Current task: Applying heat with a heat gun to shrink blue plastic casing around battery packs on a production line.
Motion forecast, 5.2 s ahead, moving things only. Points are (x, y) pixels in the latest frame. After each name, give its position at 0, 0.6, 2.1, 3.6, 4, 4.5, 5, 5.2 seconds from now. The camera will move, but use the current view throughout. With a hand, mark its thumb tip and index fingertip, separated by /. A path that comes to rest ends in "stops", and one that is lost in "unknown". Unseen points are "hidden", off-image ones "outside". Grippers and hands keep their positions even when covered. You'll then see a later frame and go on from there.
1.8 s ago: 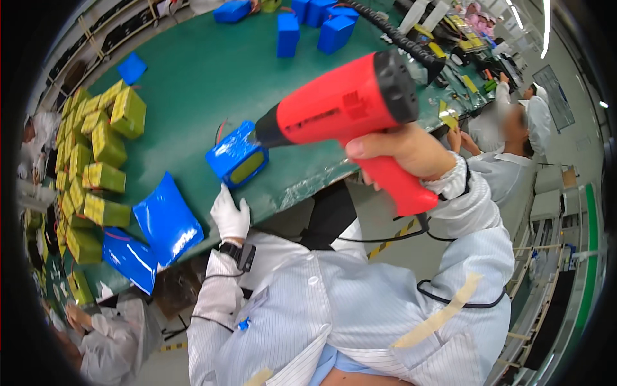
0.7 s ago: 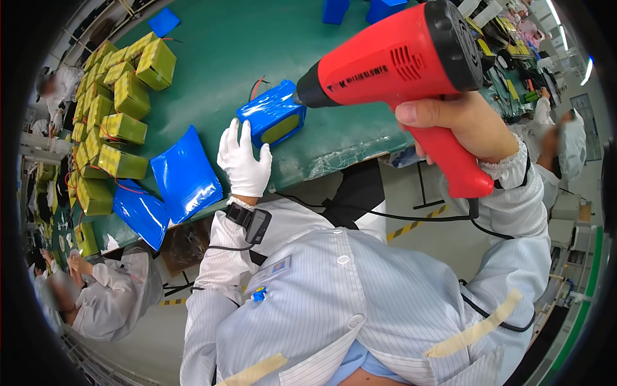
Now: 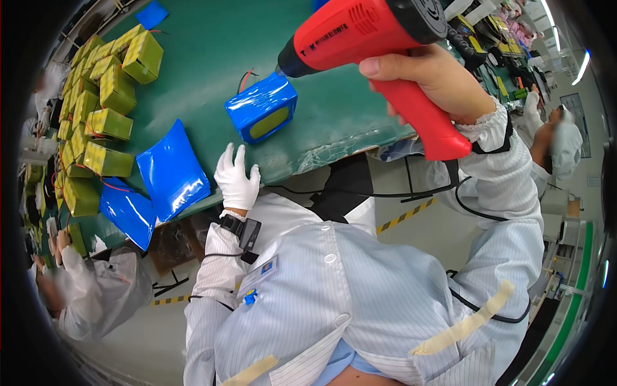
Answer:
red heat gun: (368, 31) (341, 36) (328, 69) (382, 62) (377, 60) (376, 60) (370, 54) (366, 51)
left hand: (253, 167)/(241, 145) (255, 163)/(249, 149) (255, 163)/(250, 149) (249, 138)/(234, 116) unknown
right hand: (361, 71)/(360, 63) (333, 78)/(341, 71) (333, 129)/(328, 98) (381, 103)/(376, 94) (379, 106)/(372, 90) (376, 105)/(369, 89) (371, 99)/(371, 84) (370, 95)/(371, 82)

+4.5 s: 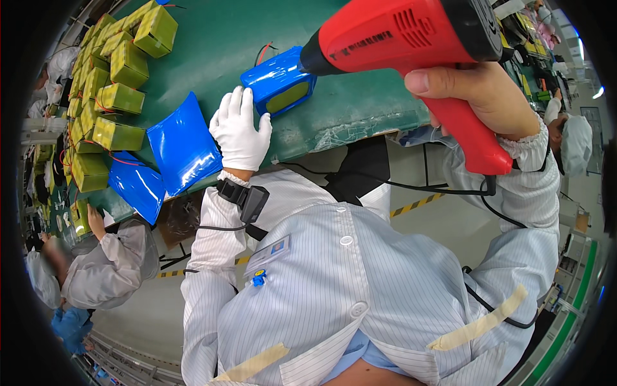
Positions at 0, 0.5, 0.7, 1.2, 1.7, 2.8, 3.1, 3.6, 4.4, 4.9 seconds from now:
red heat gun: (409, 38) (402, 31) (398, 27) (393, 23) (406, 25) (440, 20) (447, 26) (458, 61) (447, 126) (405, 132)
left hand: (264, 116)/(248, 89) (263, 116)/(249, 89) (263, 116)/(248, 89) (264, 115)/(250, 89) (269, 111)/(254, 84) (322, 95)/(302, 58) (313, 92)/(297, 54) (300, 103)/(284, 66) (286, 114)/(280, 77) (251, 142)/(239, 122)
right hand: (407, 86)/(399, 68) (402, 79)/(401, 64) (401, 75)/(400, 61) (397, 69)/(398, 57) (410, 72)/(405, 58) (442, 57)/(436, 54) (450, 62)/(443, 60) (463, 113)/(450, 91) (428, 183)/(437, 145) (396, 185)/(403, 159)

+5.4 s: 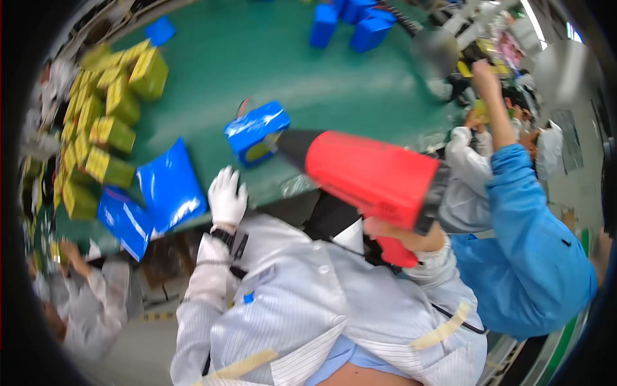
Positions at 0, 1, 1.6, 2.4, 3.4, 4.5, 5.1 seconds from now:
red heat gun: (371, 180) (365, 181) (400, 142) (362, 204) (371, 226) (376, 232) (380, 229)
left hand: (242, 187)/(236, 173) (240, 169)/(224, 148) (286, 139)/(276, 104) (239, 147)/(264, 109) (250, 95)/(245, 91) (241, 89)/(240, 88) (241, 90)/(239, 88)
right hand: (365, 233)/(361, 198) (361, 232)/(358, 200) (392, 176)/(390, 163) (365, 240)/(368, 217) (365, 250)/(368, 228) (357, 248)/(361, 224) (363, 254)/(368, 231)

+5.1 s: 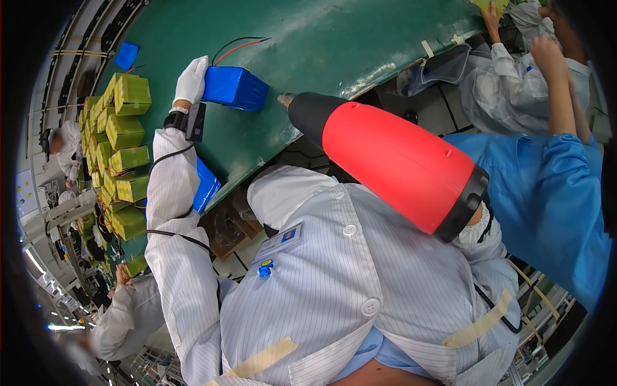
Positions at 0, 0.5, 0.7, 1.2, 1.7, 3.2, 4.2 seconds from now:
red heat gun: (390, 163) (383, 163) (373, 164) (370, 164) (369, 162) (360, 154) (366, 156)
right hand: (375, 199)/(371, 170) (390, 201)/(386, 172) (392, 211)/(383, 158) (388, 211)/(388, 154) (387, 210)/(380, 157) (377, 191)/(374, 164) (379, 201)/(376, 170)

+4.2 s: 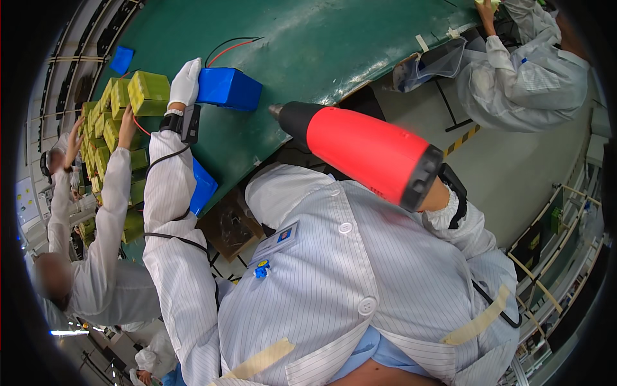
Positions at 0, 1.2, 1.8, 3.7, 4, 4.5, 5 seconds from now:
red heat gun: (361, 152) (349, 153) (371, 147) (419, 114) (425, 107) (418, 106) (416, 105)
left hand: (196, 61)/(198, 58) (234, 83)/(208, 58) (213, 81)/(203, 61) (214, 119)/(195, 83) (240, 106)/(214, 69) (238, 106)/(203, 82) (245, 105)/(213, 76)
right hand: (375, 196)/(371, 166) (361, 196)/(358, 158) (382, 187)/(380, 161) (418, 157)/(415, 128) (415, 151)/(411, 124) (413, 142)/(412, 114) (427, 133)/(414, 113)

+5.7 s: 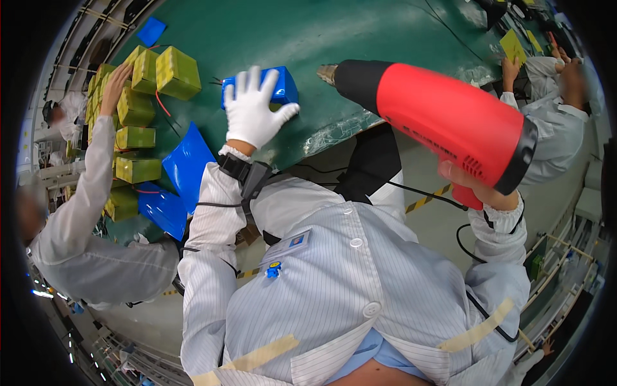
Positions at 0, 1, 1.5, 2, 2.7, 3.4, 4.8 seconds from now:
red heat gun: (443, 121) (420, 73) (391, 84) (391, 91) (353, 82) (308, 37) (299, 35)
left hand: (292, 108)/(276, 73) (252, 134)/(237, 116) (269, 147)/(260, 134) stops
right hand: (444, 173)/(440, 140) (428, 145)/(420, 99) (403, 166)/(401, 125) (402, 174)/(401, 132) (374, 179)/(367, 127) (325, 128)/(340, 100) (298, 99)/(324, 76)

